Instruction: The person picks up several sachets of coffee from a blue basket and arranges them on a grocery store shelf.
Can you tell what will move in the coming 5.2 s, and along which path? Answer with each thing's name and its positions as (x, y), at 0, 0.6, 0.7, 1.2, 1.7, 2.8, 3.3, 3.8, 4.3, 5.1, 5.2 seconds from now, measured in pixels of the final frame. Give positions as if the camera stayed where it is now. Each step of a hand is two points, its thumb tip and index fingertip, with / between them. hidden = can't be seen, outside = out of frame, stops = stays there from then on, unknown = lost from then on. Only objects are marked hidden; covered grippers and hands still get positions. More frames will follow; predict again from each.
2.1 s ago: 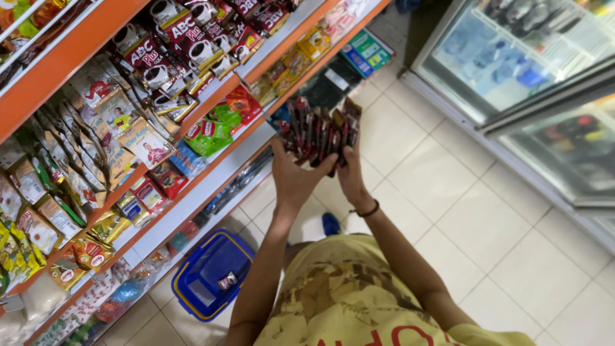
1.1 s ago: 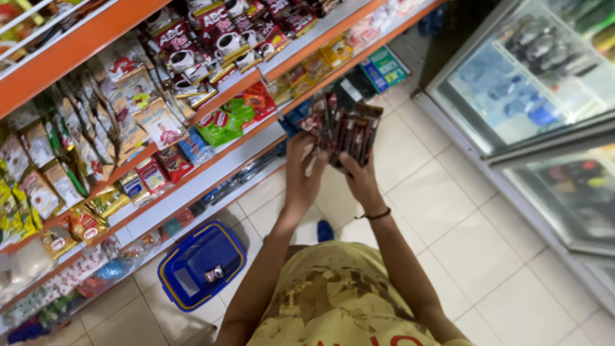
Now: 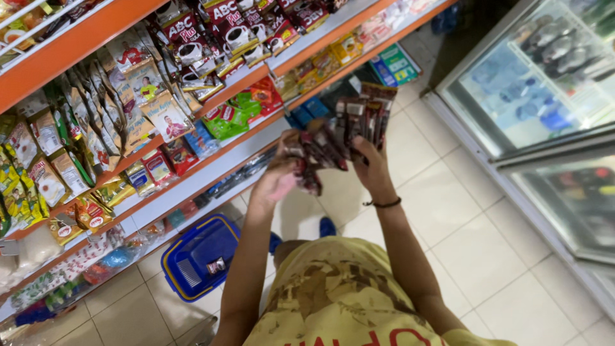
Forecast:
bunch of maroon ABC coffee sachets: (338, 137) (332, 135) (331, 135) (316, 126) (312, 127) (327, 144) (327, 146) (312, 152) (317, 165) (341, 163) (342, 163)
left hand: (294, 163)/(299, 133) (278, 132)/(284, 124) (274, 128)/(281, 121) (247, 102)/(259, 97) (262, 102)/(267, 91) (271, 123)/(276, 123) (294, 141)/(294, 138) (270, 120)/(263, 101) (282, 110)/(281, 106) (330, 196)/(354, 181) (319, 202)/(346, 192)
right hand: (357, 141)/(366, 121) (367, 140)/(363, 122) (366, 148)/(361, 134) (344, 169)/(346, 149) (334, 180)/(344, 142) (347, 144)/(342, 145) (336, 138)/(336, 129) (335, 170)/(329, 148) (323, 179)/(318, 160) (347, 152)/(337, 144) (349, 151)/(338, 145)

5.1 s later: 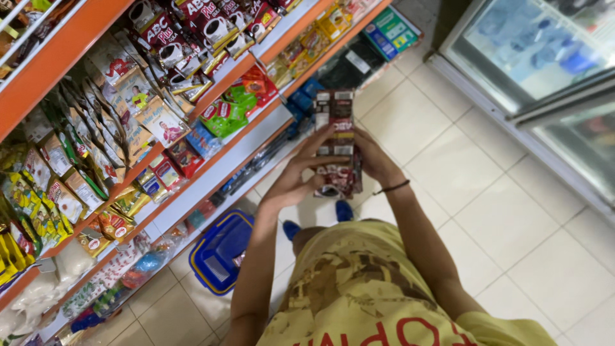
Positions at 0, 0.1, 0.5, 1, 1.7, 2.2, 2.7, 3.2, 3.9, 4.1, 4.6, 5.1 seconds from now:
bunch of maroon ABC coffee sachets: (336, 142) (337, 142) (332, 149) (328, 152) (300, 126) (272, 85) (250, 32) (251, 28) (242, 13) (245, 16) stops
left hand: (323, 177)/(348, 158) (312, 184)/(342, 170) (328, 156)/(320, 152) (326, 139)/(305, 131) (290, 109)/(281, 112) (261, 71)/(253, 71) (233, 15)/(227, 13) (225, 4)/(220, 9) outside (235, 18)/outside (256, 34)/outside (252, 37)/outside
right hand: (343, 130)/(333, 123) (345, 129)/(335, 124) (339, 137)/(329, 128) (319, 159)/(323, 135) (310, 126)/(314, 104) (286, 104)/(290, 81) (272, 38)/(284, 23) (265, 27)/(278, 11) (258, 4)/outside (258, 5)/outside (263, 6)/outside (263, 7)/outside

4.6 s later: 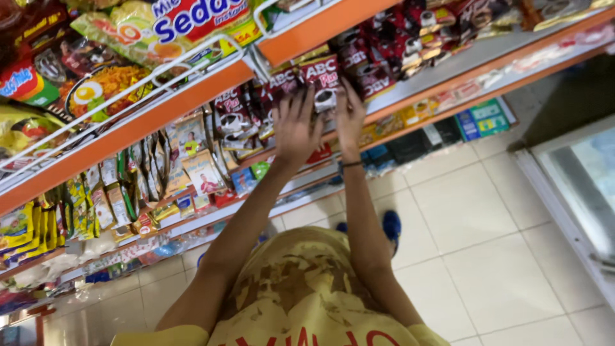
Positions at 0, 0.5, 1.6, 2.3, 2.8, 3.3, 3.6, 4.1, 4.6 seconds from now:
bunch of maroon ABC coffee sachets: (322, 84) (325, 84) (348, 84) (365, 81) (364, 74) (355, 77) (356, 80) (356, 80) hidden
left hand: (322, 119)/(314, 85) (317, 119)/(314, 77) (351, 111)/(336, 75) (365, 99)/(351, 74) (359, 99)/(351, 77) (362, 118)/(349, 91) (359, 127)/(339, 99) (327, 224)/(328, 227) (306, 331)/(310, 330)
right hand: (341, 89)/(344, 76) (342, 88)/(338, 70) (359, 88)/(371, 73) (385, 81)/(387, 71) (381, 75)/(384, 66) (378, 92)/(383, 75) (385, 109)/(390, 97) (368, 201)/(366, 201) (381, 223)/(378, 224)

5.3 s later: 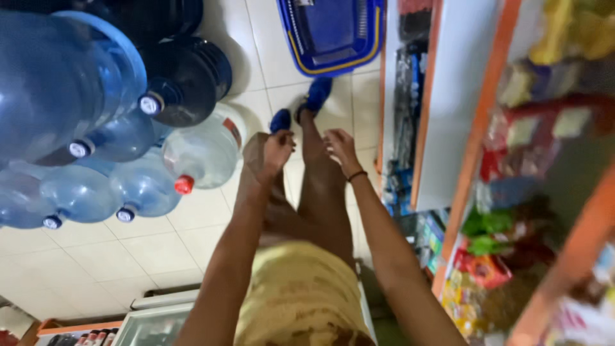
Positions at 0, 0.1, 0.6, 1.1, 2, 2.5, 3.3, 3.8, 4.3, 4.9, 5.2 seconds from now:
single maroon ABC coffee sachet: (306, 2) (306, 2) (308, 5) (310, 8) (354, 45) (449, 72) (477, 314) outside outside outside outside
left hand: (290, 137)/(293, 133) (292, 125)/(296, 121) (314, 40)/(313, 36) (311, 25)/(312, 21) (346, 54)/(346, 26) (419, 50)/(425, 63) (454, 259)/(473, 267) outside outside (494, 345)/outside outside
right hand: (326, 132)/(326, 132) (325, 117)/(324, 117) (325, 36)/(325, 36) (315, 10)/(316, 11) (363, 62)/(369, 55) (455, 90)/(475, 82) (494, 323)/(503, 311) outside outside outside outside

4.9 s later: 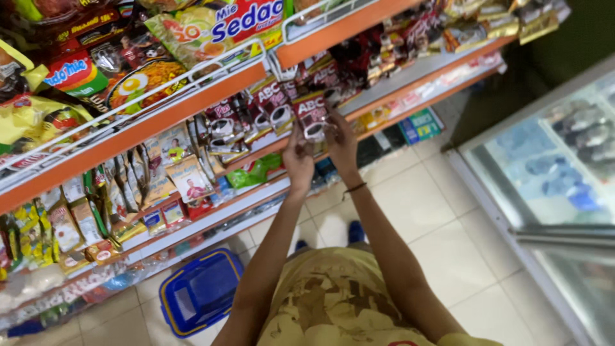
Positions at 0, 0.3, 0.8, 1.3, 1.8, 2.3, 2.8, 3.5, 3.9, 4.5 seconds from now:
single maroon ABC coffee sachet: (313, 116) (306, 103) (300, 92) (303, 92) (307, 103) hidden hidden hidden hidden hidden
blue plastic basket with yellow handles: (203, 291) (203, 291) (203, 291) (203, 291) (203, 291) (203, 291) (203, 291) (216, 303) (216, 305) outside
left hand: (311, 142)/(296, 122) (306, 119)/(292, 105) (306, 112)/(298, 93) (317, 133)/(304, 102) (332, 187)/(328, 164) (289, 292)/(287, 288) outside (249, 311)/(254, 327) (239, 320)/(241, 324) outside
right hand: (326, 126)/(330, 108) (324, 110)/(320, 92) (318, 107)/(311, 89) (323, 119)/(311, 91) (345, 170)/(334, 165) (356, 218)/(354, 215) (296, 257)/(296, 253) (241, 277)/(255, 257) (248, 279)/(247, 268) (258, 321)/(265, 306)

